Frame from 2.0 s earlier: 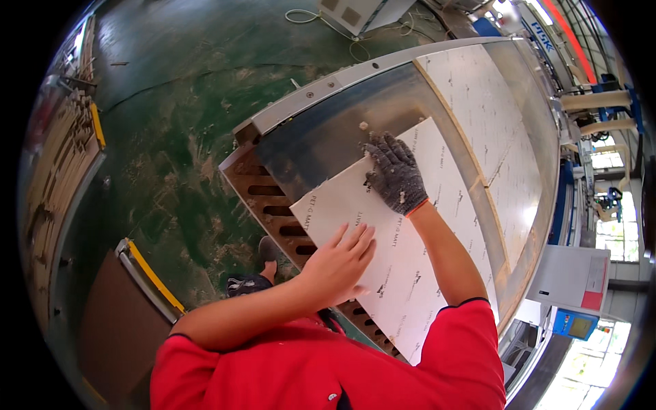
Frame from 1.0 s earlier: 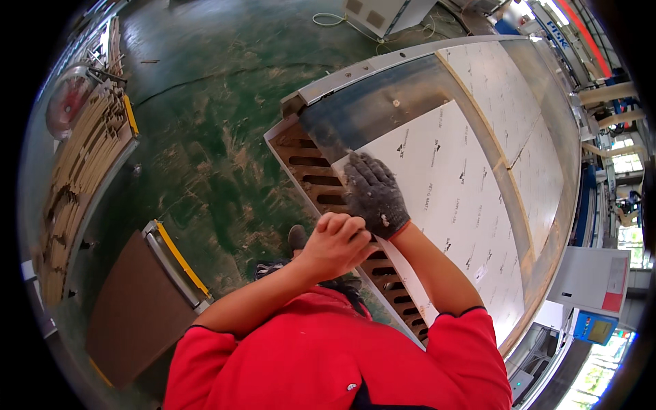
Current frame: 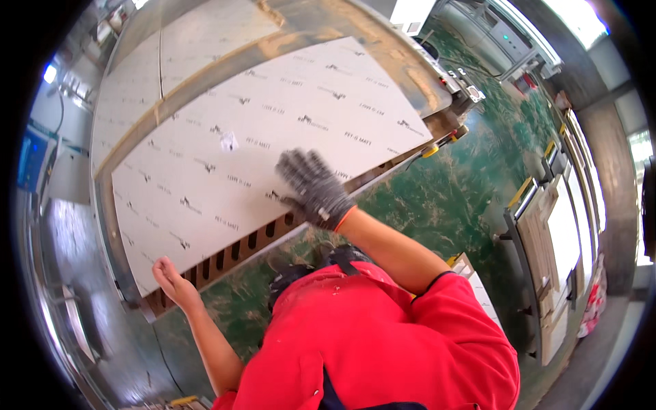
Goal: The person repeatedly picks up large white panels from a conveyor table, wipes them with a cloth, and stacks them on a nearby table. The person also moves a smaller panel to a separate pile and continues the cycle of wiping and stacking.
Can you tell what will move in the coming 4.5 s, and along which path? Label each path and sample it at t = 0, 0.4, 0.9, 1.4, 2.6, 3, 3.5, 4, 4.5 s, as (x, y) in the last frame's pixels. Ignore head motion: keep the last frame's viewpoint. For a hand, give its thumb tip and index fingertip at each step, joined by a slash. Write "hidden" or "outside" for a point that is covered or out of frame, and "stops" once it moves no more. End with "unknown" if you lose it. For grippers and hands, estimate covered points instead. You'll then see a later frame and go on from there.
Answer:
long white panel with printed film: (241, 143) (241, 147) (253, 155) (263, 192) (190, 278) (200, 332) (255, 374) (338, 365) (366, 332)
left hand: (165, 263)/(166, 259) (134, 267)/(132, 265) (142, 254)/(137, 268) (142, 286)/(144, 293) (260, 35)/(254, 49) (281, 136)/(274, 124) (275, 149)/(262, 143) (261, 163)/(255, 176) (261, 190)/(262, 208)
right hand: (294, 194)/(292, 162) (466, 134)/(475, 131) (429, 128)/(432, 134) (442, 143)/(442, 150) outside/(174, 409) (167, 406)/(163, 397) outside outside outside

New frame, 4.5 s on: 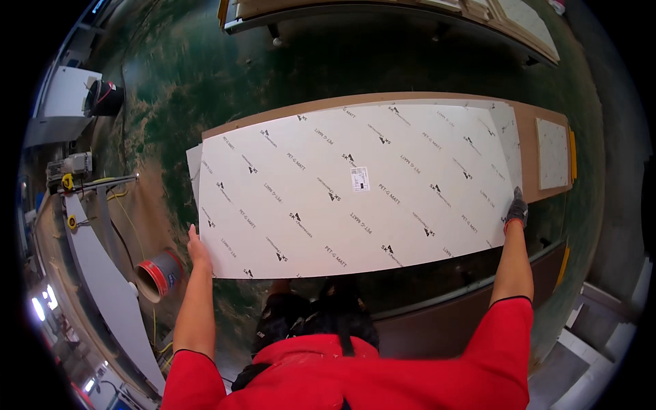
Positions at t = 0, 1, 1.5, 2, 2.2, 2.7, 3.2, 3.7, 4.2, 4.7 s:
long white panel with printed film: (360, 187) (352, 174) (355, 164) stops
left hand: (194, 226)/(210, 231) (243, 235)/(227, 238) (248, 267)/(235, 260) (262, 223)/(235, 204) (271, 225)/(241, 201) (272, 230)/(241, 199) (278, 225)/(246, 196) (286, 211)/(259, 192) (254, 297)/(236, 291) (257, 307)/(246, 302)
right hand: (517, 189)/(515, 201) (398, 262)/(406, 251) (401, 275)/(407, 267) (378, 171)/(392, 152) (395, 113)/(410, 101) (256, 133)/(267, 108) (442, 104)/(447, 100) (210, 169)/(202, 154) (239, 124)/(231, 114) (233, 113)/(236, 106)

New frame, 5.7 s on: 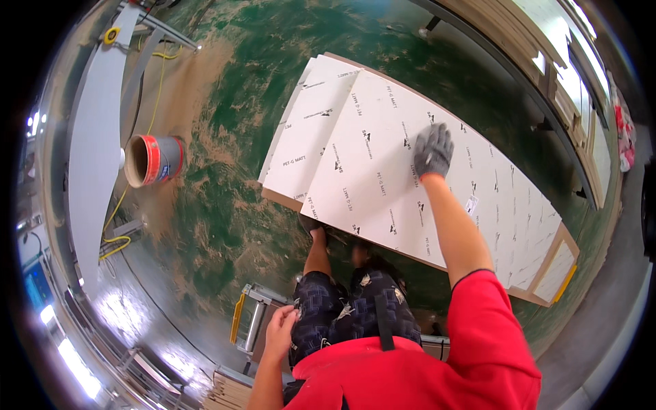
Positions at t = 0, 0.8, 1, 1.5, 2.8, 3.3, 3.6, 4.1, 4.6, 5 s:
left hand: (292, 315)/(293, 308) (283, 315)/(285, 311) (283, 318)/(284, 316) (293, 324)/(290, 320) (145, 272)/(154, 270) (73, 230)/(80, 226) (40, 205)/(44, 201) (42, 170)/(44, 181) (44, 178)/(48, 179) (46, 179)/(49, 177)
right hand: (422, 138)/(437, 125) (398, 60)/(410, 58) (379, 100)/(391, 82) (360, 199)/(368, 172) (228, 179)/(236, 179) (97, 110)/(99, 111) (55, 92)/(57, 92) (64, 77)/(68, 64) (65, 85)/(70, 74) (68, 75)/(72, 67)

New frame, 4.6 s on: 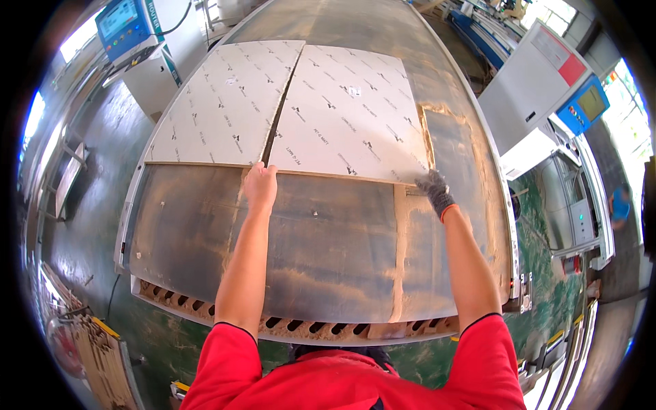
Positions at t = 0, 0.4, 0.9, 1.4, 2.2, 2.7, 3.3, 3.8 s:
shorter white panel with printed film: (348, 106) (365, 127) (389, 249) (387, 271) (393, 269) (403, 270) (388, 296) (364, 310)
left hand: (272, 169)/(270, 176) (276, 201)/(278, 201) (273, 322)/(270, 318) (277, 347)/(281, 346) (342, 368)/(350, 366) (383, 359)/(388, 351) (342, 404)/(343, 393) outside/(328, 396)
right hand: (413, 181)/(423, 173) (432, 209)/(439, 199) (452, 320)/(455, 310) (336, 344)/(348, 319) (421, 339)/(436, 317) (434, 306)/(434, 283) (415, 302)/(405, 280) (417, 196)/(427, 179)

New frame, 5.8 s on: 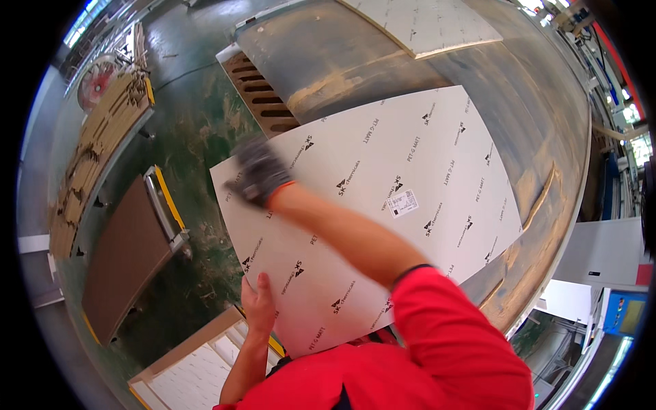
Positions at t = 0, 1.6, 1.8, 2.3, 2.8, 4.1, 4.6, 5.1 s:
shorter white panel with printed film: (387, 210) (251, 276) (245, 334) (390, 374) (475, 398) outside outside outside
left hand: (262, 274)/(260, 266) (214, 381)/(225, 361) outside/(243, 403) outside/(440, 408) (537, 368)/(521, 352) outside outside outside
right hand: (239, 178)/(251, 147) (382, 93)/(373, 75) (303, 96)/(296, 96) (217, 135)/(229, 158) (254, 373)/(264, 367) outside outside outside

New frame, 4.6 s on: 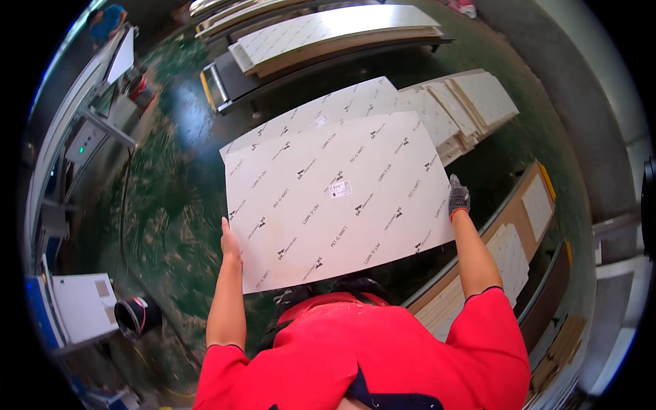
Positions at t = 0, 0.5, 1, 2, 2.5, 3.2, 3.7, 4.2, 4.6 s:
shorter white panel with printed film: (336, 197) (355, 174) (454, 185) (532, 148) (514, 107) (495, 109) stops
left hand: (224, 220)/(243, 220) (242, 206)/(257, 208) (355, 144)/(362, 156) (482, 108)/(474, 120) (476, 103)/(476, 112) (467, 121)/(464, 131) (495, 154)/(494, 164) (511, 194)/(511, 199) (498, 224)/(497, 227)
right hand: (453, 179)/(452, 186) (447, 171)/(447, 170) (508, 242)/(501, 245) (554, 205)/(549, 208) (538, 128)/(537, 133) (516, 119)/(515, 121) (516, 150)/(516, 151) (500, 123)/(502, 123) (477, 143)/(480, 143)

